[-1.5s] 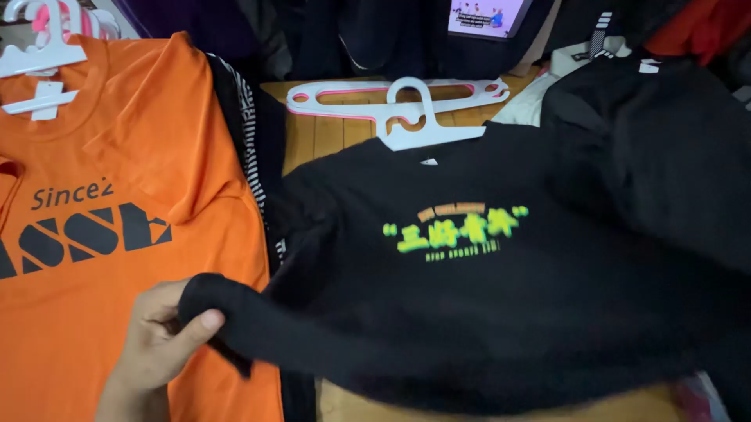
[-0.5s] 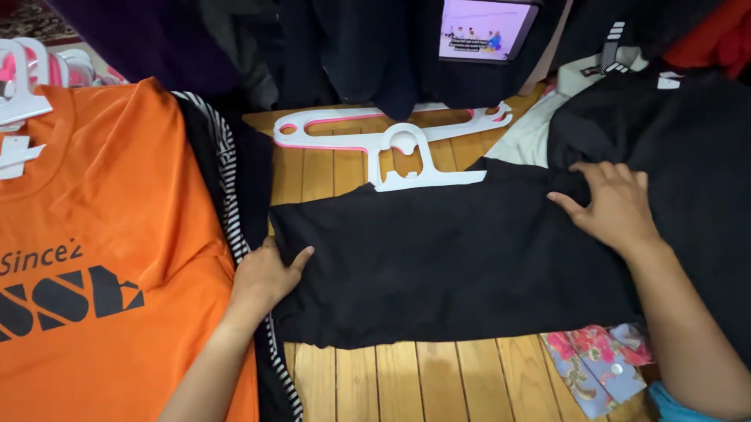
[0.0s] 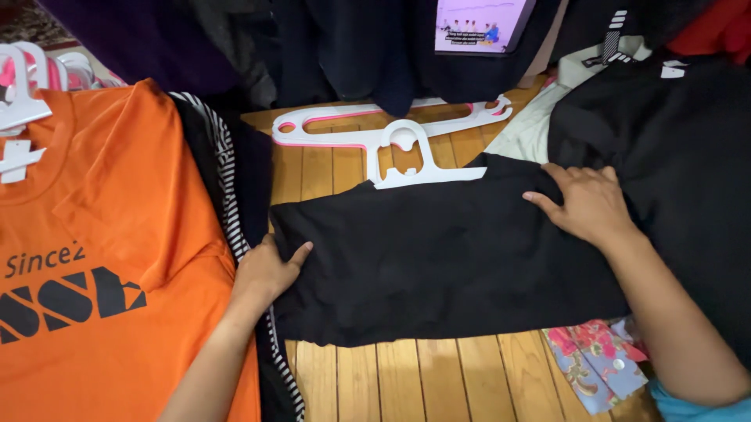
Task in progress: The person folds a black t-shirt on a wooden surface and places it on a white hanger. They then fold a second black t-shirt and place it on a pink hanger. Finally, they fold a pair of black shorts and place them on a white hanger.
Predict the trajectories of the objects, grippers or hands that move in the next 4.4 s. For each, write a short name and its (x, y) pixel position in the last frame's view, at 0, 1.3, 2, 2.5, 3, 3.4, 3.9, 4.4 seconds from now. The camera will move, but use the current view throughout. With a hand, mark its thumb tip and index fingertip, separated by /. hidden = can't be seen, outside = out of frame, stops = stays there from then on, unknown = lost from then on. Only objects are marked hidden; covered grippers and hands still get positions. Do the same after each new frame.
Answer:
black t-shirt with green print: (444, 258) (423, 282) (156, 321) (51, 223) (28, 218) (2, 242) (91, 227) (44, 368)
white plastic hanger: (427, 173) (412, 198) (138, 213) (22, 122) (41, 124) stops
left hand: (309, 245)/(278, 246) (241, 255)/(257, 248) outside (52, 274)/(10, 250) (85, 279)/(31, 246) (36, 282)/outside (25, 289)/(10, 286) outside
right hand: (528, 197)/(545, 165) (575, 196)/(606, 182) (293, 208)/(299, 188) (152, 124)/(162, 82) (190, 245)/(155, 211) (140, 287)/(58, 274) (204, 341)/(179, 340) outside

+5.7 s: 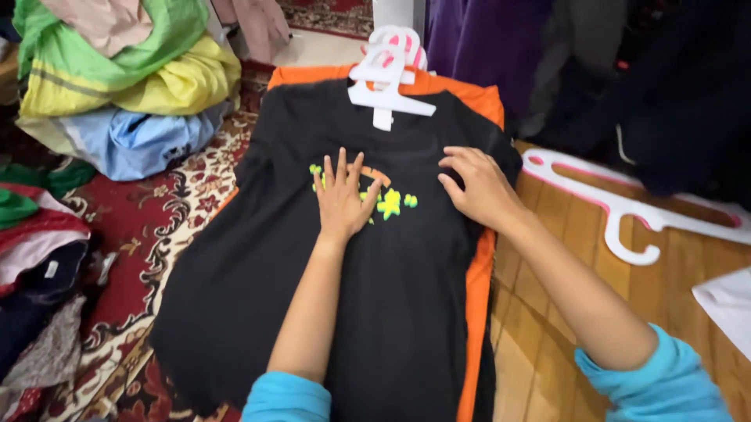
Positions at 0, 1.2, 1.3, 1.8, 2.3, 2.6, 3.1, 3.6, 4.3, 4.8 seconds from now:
black t-shirt with green print: (358, 252) (339, 208) (343, 205) (340, 203) (329, 211) (331, 211) (347, 208) (333, 213) (335, 202) (340, 224)
white plastic hanger: (392, 100) (403, 67) (402, 66) (402, 66) (402, 66) (402, 66) (399, 66) (406, 68) stops
left hand: (380, 184)/(362, 156) (465, 192)/(444, 186) (468, 201)/(448, 197) (438, 198)/(452, 182) (401, 166)/(382, 150) (418, 151)/(403, 123) (428, 168)/(418, 135) (412, 157)/(398, 127) (414, 158)/(405, 131) (395, 177)/(392, 154)
right hand: (441, 177)/(441, 164) (459, 90)/(452, 91) (467, 126)/(462, 128) (525, 133)/(508, 130) (415, 121)/(412, 108) (415, 131)/(415, 100) (421, 91)/(427, 73) (431, 81)/(435, 73) (439, 216)/(454, 163) (434, 222)/(447, 176)

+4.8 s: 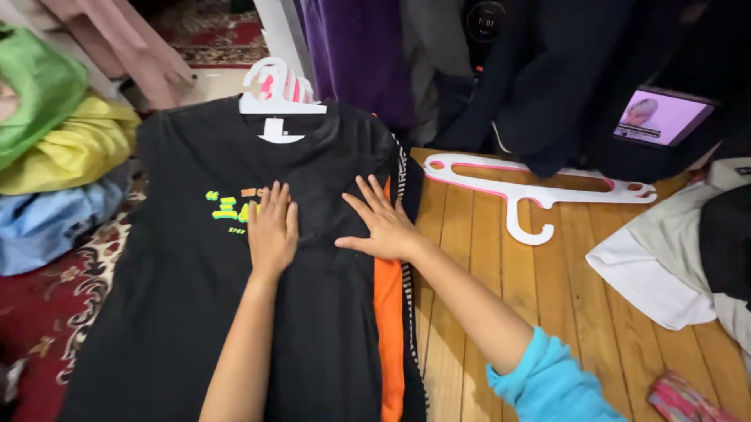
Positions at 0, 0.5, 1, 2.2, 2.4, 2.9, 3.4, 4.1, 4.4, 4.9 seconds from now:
black t-shirt with green print: (241, 270) (272, 242) stops
plain black t-shirt: (730, 240) (730, 240) (730, 240) outside outside outside outside (611, 317) (614, 314) (560, 277)
left hand: (295, 207)/(287, 184) (325, 334)/(310, 296) (501, 289)/(505, 268) outside outside outside/(720, 247) (708, 280)/(688, 273) (444, 216)/(445, 186) (545, 377)/(564, 344) (440, 238)/(449, 230)
right hand: (339, 244)/(344, 195) (399, 279)/(391, 243) (708, 303)/(700, 275) outside outside outside outside (703, 294)/(699, 267) (683, 382)/(676, 338) (658, 345)/(659, 320)

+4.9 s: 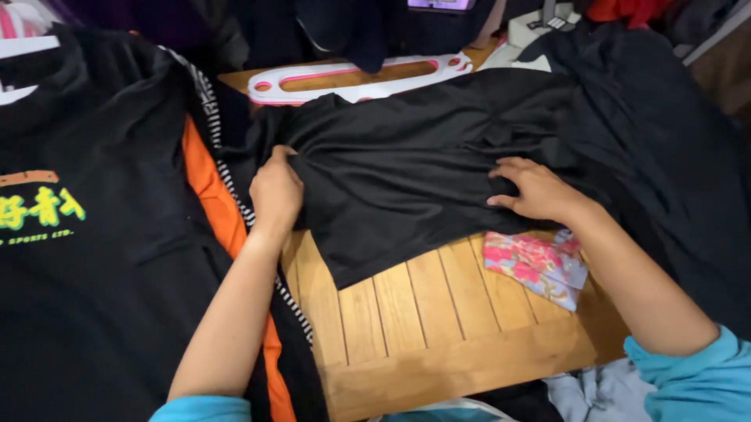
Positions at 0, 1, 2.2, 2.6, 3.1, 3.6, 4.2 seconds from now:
plain black t-shirt: (417, 170) (416, 224) (436, 277) (435, 269) (418, 247) (406, 242) (405, 247)
white plastic hanger: (364, 86) (364, 86) (364, 86) (364, 86) (364, 86) (366, 111) (363, 108)
left hand: (289, 169)/(297, 157) (366, 215)/(348, 182) (331, 198)/(328, 166) (303, 180)/(294, 171) (360, 178)/(353, 150) (354, 173)/(340, 140) (347, 174)/(341, 151)
right hand: (492, 200)/(491, 180) (454, 213)/(450, 189) (475, 197)/(472, 172) (491, 193)/(496, 185) (419, 156)/(413, 142) (379, 159)/(375, 140) (380, 150)/(380, 143)

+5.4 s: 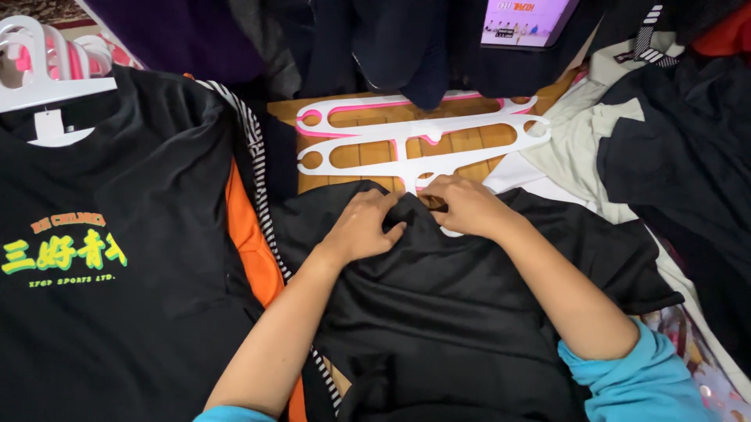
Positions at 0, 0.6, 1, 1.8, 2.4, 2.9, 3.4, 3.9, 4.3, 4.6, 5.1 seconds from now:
plain black t-shirt: (452, 311) (451, 307) (449, 295) (445, 325) (463, 305) (475, 311) (470, 309) (469, 312) (486, 317) (471, 322) (473, 322)
white plastic hanger: (420, 162) (417, 148) (432, 134) (478, 254) (559, 217) (603, 193) (607, 197) (605, 186) (586, 187) (498, 211) (526, 196)
left hand: (403, 227)/(401, 202) (402, 224)/(396, 214) (390, 190)/(379, 178) (418, 225)/(425, 238) (378, 202)/(369, 177) (404, 188)/(396, 169) (388, 174)/(385, 159) (382, 187)/(390, 178) (392, 194)/(404, 170) (424, 205)/(432, 172) (414, 185)/(415, 179)
right hand: (431, 213)/(421, 199) (426, 218)/(429, 200) (425, 173)/(431, 167) (483, 222)/(443, 194) (582, 230)/(589, 196) (614, 201)/(627, 193) (613, 204)/(632, 203) (616, 193)/(631, 181) (596, 197)/(616, 174) (510, 220)/(526, 199) (534, 211)/(550, 192)

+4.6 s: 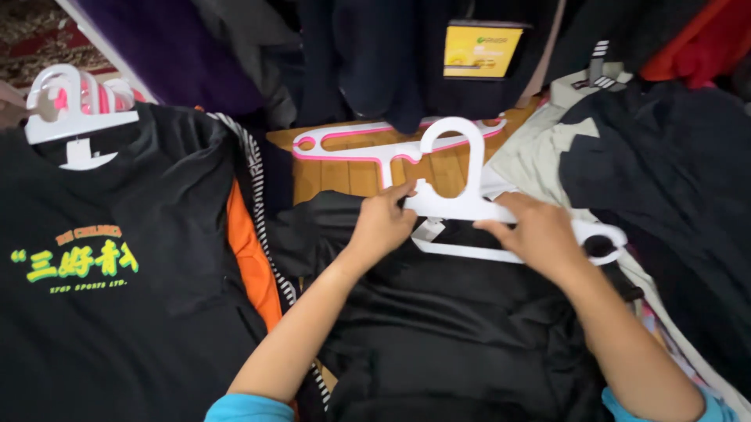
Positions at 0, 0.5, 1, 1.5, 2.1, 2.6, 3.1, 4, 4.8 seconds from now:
plain black t-shirt: (452, 316) (449, 310) (456, 320) (452, 308) (447, 300) (451, 294) (458, 299) (459, 307) (455, 293)
white plastic hanger: (472, 215) (493, 198) (466, 211) (437, 159) (410, 153) (428, 182) (465, 197) (475, 212) (483, 176)
left hand: (407, 213)/(414, 183) (394, 192)/(397, 188) (427, 223)/(402, 210) (414, 193)/(381, 198) (387, 181)/(354, 189) (389, 196)/(350, 204) (422, 208)/(394, 209) (426, 213)/(409, 211) (352, 205)/(341, 194)
right hand: (484, 223)/(498, 204) (502, 213)/(514, 195) (471, 220)/(481, 198) (441, 255)/(445, 209) (499, 220)/(512, 240) (566, 186)/(557, 177) (498, 210)/(492, 200) (517, 189)/(515, 181) (558, 199)/(562, 178)

